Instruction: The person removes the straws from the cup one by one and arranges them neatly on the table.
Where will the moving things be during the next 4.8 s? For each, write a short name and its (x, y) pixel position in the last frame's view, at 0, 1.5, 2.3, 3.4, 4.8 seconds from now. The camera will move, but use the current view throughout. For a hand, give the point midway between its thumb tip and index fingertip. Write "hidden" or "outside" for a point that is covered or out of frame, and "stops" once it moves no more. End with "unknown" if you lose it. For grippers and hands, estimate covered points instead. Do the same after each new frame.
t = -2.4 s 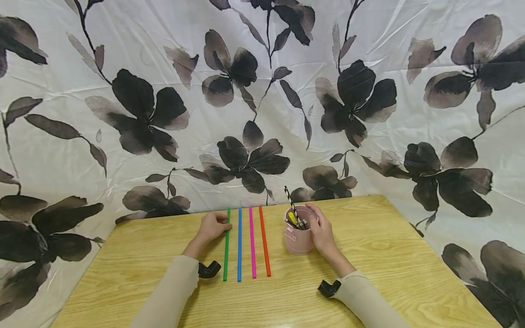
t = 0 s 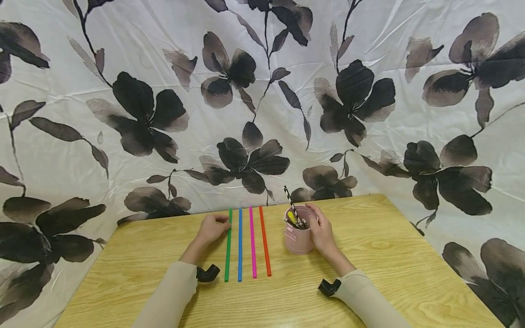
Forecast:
yellow straw: (292, 218) (292, 217) (283, 208) (211, 201) (214, 241)
left hand: (224, 219) (287, 218) (272, 204) (194, 175) (212, 212)

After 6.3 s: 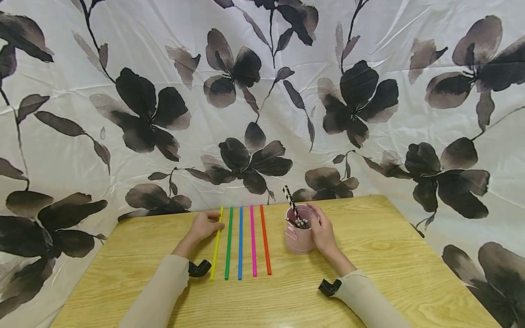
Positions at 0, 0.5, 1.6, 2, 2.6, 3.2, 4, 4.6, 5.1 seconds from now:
left hand: (216, 219) (216, 219) (216, 219) (216, 219) (213, 217) (234, 213) (279, 215) (289, 224) (288, 222)

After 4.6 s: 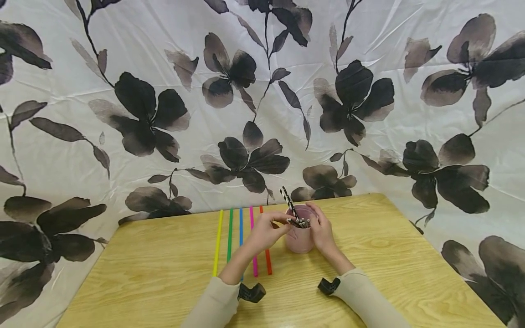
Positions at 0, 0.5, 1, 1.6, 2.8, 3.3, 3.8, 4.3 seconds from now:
thin dark finely patterned straw: (294, 221) (296, 220) (290, 217) (258, 204) (207, 229) (203, 244) (205, 245) (208, 238)
left hand: (285, 222) (285, 220) (274, 211) (236, 190) (200, 204) (199, 217) (202, 219) (206, 218)

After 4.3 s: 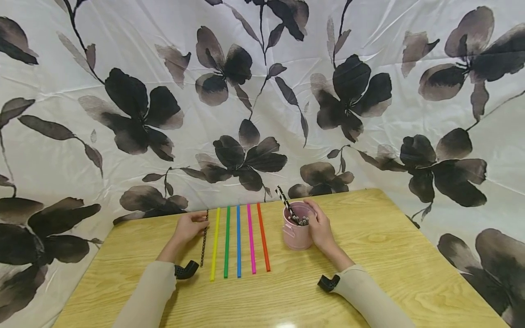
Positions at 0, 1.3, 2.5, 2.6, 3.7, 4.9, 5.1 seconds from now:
thin dark finely patterned straw: (204, 238) (205, 238) (213, 262) stops
black straw with white spots: hidden hidden hidden hidden (292, 223) (244, 198) (220, 196)
left hand: (203, 216) (203, 215) (214, 212) (223, 214) (277, 221) (219, 183) (198, 174)

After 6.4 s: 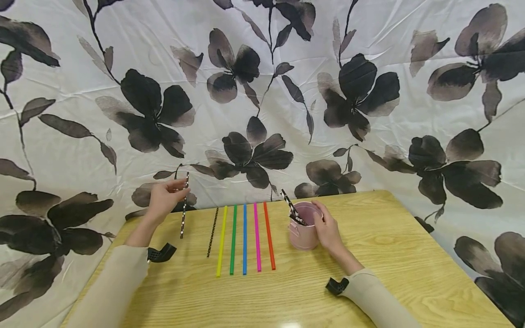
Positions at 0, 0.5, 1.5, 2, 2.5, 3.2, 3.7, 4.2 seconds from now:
black straw with white spots: (185, 206) (188, 217) (196, 227) (201, 229) stops
left hand: (182, 184) (187, 197) (196, 210) (200, 214) stops

